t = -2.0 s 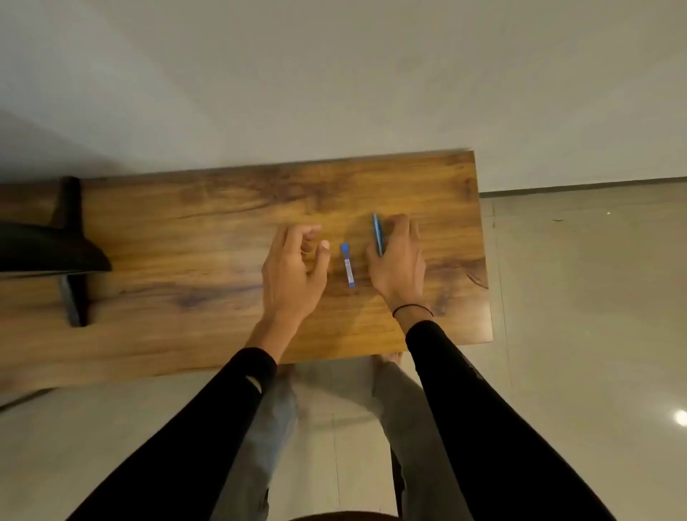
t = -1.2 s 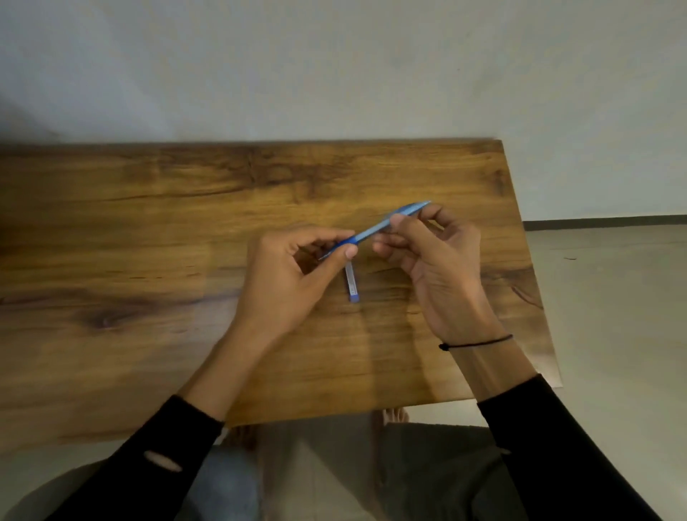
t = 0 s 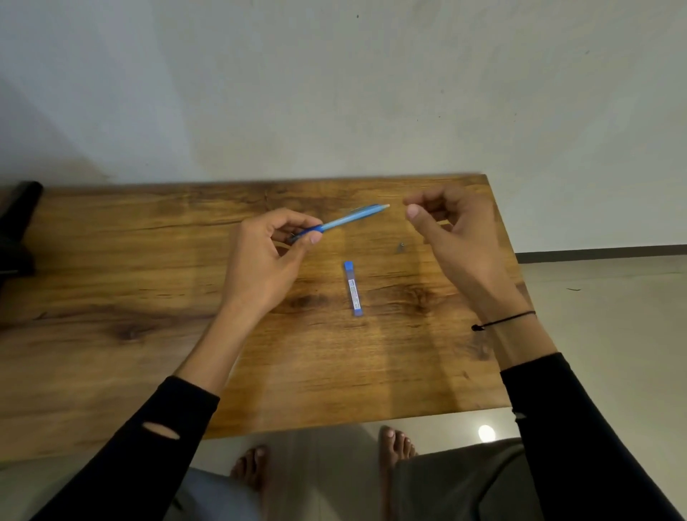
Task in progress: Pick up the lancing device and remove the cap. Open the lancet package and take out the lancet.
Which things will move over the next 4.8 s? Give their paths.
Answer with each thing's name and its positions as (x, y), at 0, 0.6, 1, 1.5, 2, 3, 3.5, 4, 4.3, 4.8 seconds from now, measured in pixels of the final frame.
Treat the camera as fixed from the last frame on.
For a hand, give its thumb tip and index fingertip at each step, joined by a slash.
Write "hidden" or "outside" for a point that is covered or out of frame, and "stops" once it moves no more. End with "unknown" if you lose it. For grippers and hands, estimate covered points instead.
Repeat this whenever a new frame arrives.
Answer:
blue mechanical pencil (lancing device): (338, 222) (341, 224) (338, 226) (328, 239) (334, 232) stops
translucent purple refill case: (353, 290) (353, 290) (353, 290) (353, 290) (354, 260) (344, 242) (335, 224) (336, 210) (351, 217) (350, 235)
small blue case cap: (348, 265) (348, 265) (348, 265) (348, 265) (351, 231) (375, 224) (363, 279) stops
tiny white eraser plug: (386, 205) (418, 220) (420, 252) hidden hidden hidden hidden hidden hidden hidden
left hand: (320, 232)/(321, 222) (323, 235)/(324, 224) (320, 238)/(321, 228) (312, 241)/(309, 228) (332, 225)/(335, 236) (339, 235)/(344, 242) (330, 222)/(336, 226) (329, 213)/(332, 210) (260, 197)/(338, 198) (249, 215)/(359, 205)
right hand: (411, 207)/(409, 203) (419, 216)/(421, 220) (424, 245)/(430, 248) (351, 258)/(370, 261) (355, 247)/(360, 261) (378, 223)/(381, 230) (373, 261)/(377, 263) (349, 233)/(349, 225) (376, 212)/(369, 209) (368, 216)/(358, 216)

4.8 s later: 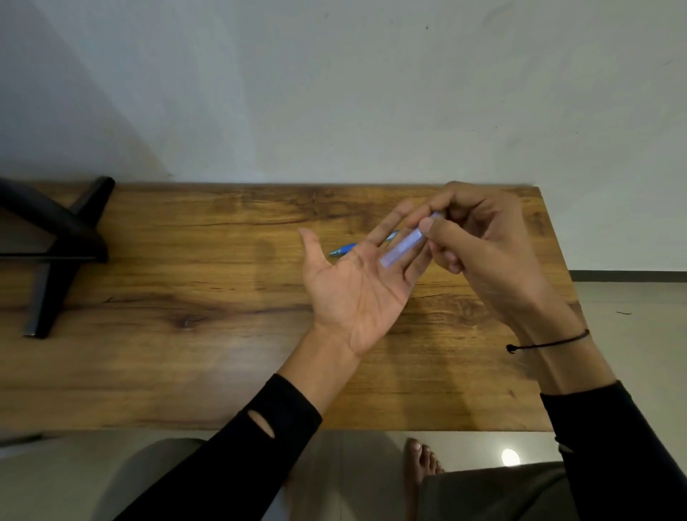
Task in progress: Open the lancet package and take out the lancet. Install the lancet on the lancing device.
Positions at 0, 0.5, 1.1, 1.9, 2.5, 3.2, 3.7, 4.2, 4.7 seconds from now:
blue mechanical pencil (lancing device): (362, 245) (362, 245) hidden hidden hidden (379, 240) (393, 217) (403, 218) (402, 215)
translucent purple refill case: (409, 242) (439, 224) (441, 283) (437, 307) stops
thin dark pencil lead: hidden (366, 275) (354, 265) (357, 271) hidden hidden hidden (458, 186) (450, 187)
left hand: (304, 217)/(410, 212) (307, 213)/(417, 209) (285, 199)/(398, 191) (291, 203)/(404, 194) (298, 208)/(399, 213) (381, 242)/(372, 220) (381, 223)/(384, 219) (391, 222)/(396, 220) (392, 218)/(398, 215)
right hand: (423, 224)/(415, 223) (456, 204)/(449, 209) (461, 277)/(463, 271) (427, 238)/(431, 231) (382, 260)/(371, 267) (446, 195)/(454, 193) (479, 187)/(484, 186) (476, 178)/(479, 177) (461, 182)/(467, 179)

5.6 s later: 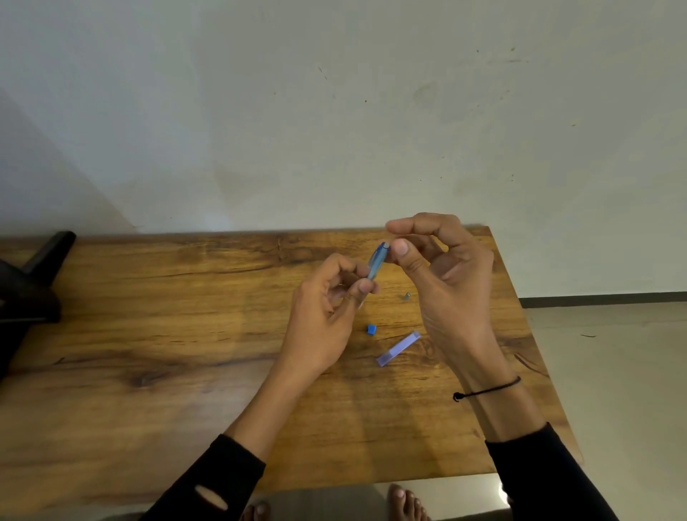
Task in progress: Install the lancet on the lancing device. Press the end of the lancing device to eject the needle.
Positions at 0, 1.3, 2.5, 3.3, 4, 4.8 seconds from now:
blue mechanical pencil (lancing device): (371, 272) (374, 272) (373, 289) (359, 268) (368, 274) (369, 266)
small clear pencil end cap: (407, 297) (407, 297) (407, 297) (403, 252) (395, 245) (383, 223)
tiny white eraser plug: hidden hidden (408, 273) (375, 234) hidden hidden
left hand: (368, 277)/(366, 277) (369, 282)/(368, 279) (366, 294)/(367, 294) (355, 277)/(352, 276) (360, 286)/(359, 283) (366, 275)/(359, 271)
right hand: (396, 242)/(398, 225) (400, 238)/(414, 217) (409, 271)/(418, 251) (414, 249)/(408, 248) (408, 238)/(400, 234) (370, 247)/(361, 244)

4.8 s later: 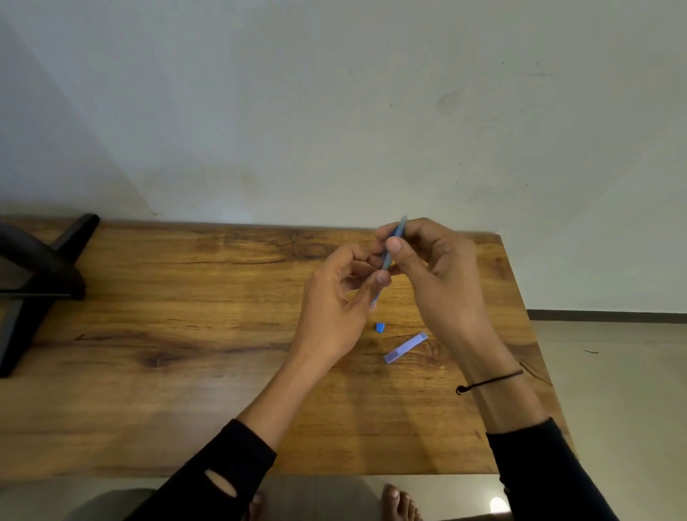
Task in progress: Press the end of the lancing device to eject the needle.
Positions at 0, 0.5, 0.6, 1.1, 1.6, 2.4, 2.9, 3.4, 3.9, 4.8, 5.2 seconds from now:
blue mechanical pencil (lancing device): (388, 261) (571, 182) (602, 176) outside outside (676, 75) (676, 73) (670, 77) (667, 84) (674, 76) (668, 74)
small clear pencil end cap: (404, 219) (650, 70) outside outside hidden outside outside outside outside outside outside
left hand: (384, 269)/(376, 266) (350, 182)/(359, 205) (362, 183)/(371, 202) (352, 155)/(364, 174) (361, 160)/(376, 175) (374, 173)/(381, 185) (376, 178)/(383, 189) (377, 179)/(381, 191) stops
right hand: (390, 242)/(381, 238) (628, 63)/(573, 160) (661, 25)/(613, 146) outside outside outside outside outside outside outside outside

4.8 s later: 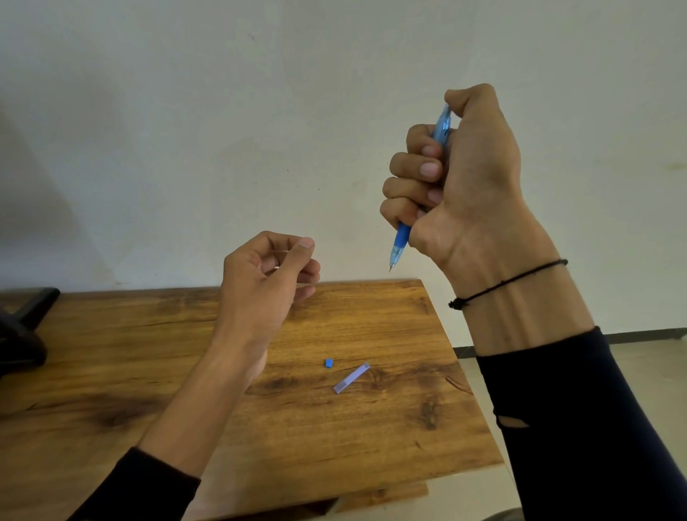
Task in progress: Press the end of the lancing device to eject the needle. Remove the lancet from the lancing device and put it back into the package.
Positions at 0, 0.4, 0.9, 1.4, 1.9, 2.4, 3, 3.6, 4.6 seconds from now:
blue mechanical pencil (lancing device): (420, 187) (419, 186) (358, 259) (349, 284) (372, 344) (366, 345) stops
translucent purple refill case: (351, 377) (351, 377) (351, 377) (351, 377) (351, 377) (351, 377) (338, 343) (302, 322) (326, 335)
small blue case cap: (328, 363) (328, 363) (328, 363) (328, 363) (328, 363) (328, 363) (329, 362) (329, 360) (333, 325)
small clear pencil end cap: (448, 107) (446, 108) (383, 194) (348, 241) (363, 313) (357, 314) (357, 314) (357, 314) hidden
left hand: (304, 243)/(309, 250) (305, 244)/(311, 251) (350, 273)/(352, 275) (345, 304)/(345, 306) (337, 309)/(337, 314) (328, 304)/(329, 310) (339, 346)/(337, 333) (301, 329)/(299, 330) (327, 345)/(322, 346)
right hand: (442, 104)/(445, 151) (442, 105)/(440, 151) (364, 194)/(339, 215) (346, 280)/(355, 286) (371, 336)/(376, 325) (359, 374)/(350, 354) (343, 345)/(342, 343) (332, 360)/(334, 355) (335, 324)/(342, 319)

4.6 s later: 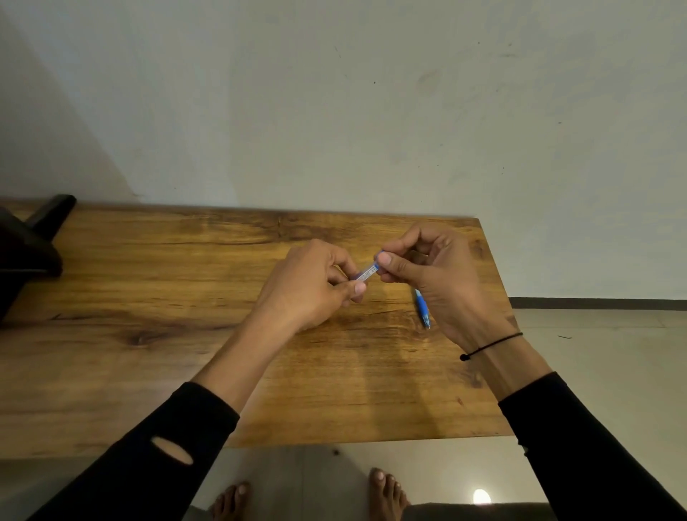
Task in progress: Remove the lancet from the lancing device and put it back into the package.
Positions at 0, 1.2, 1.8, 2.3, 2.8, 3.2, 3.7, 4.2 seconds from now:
translucent purple refill case: (366, 274) (367, 275) (366, 263) (371, 256) (341, 221) (364, 236) (354, 246) (367, 247)
small blue case cap: (378, 263) (380, 263) (379, 247) (387, 235) (389, 234) (395, 227) (385, 251) (389, 231)
left hand: (367, 285)/(362, 286) (366, 283)/(363, 286) (366, 274)/(359, 279) (371, 267)/(369, 272) (349, 217)/(347, 217) (366, 236)/(360, 229) (365, 248)/(356, 240) (372, 244)/(363, 241)
right hand: (380, 262)/(389, 257) (382, 262)/(394, 258) (383, 252)/(389, 246) (394, 239)/(395, 228) (392, 236)/(396, 228) (400, 230)/(402, 224) (392, 252)/(389, 248) (392, 237)/(402, 230)

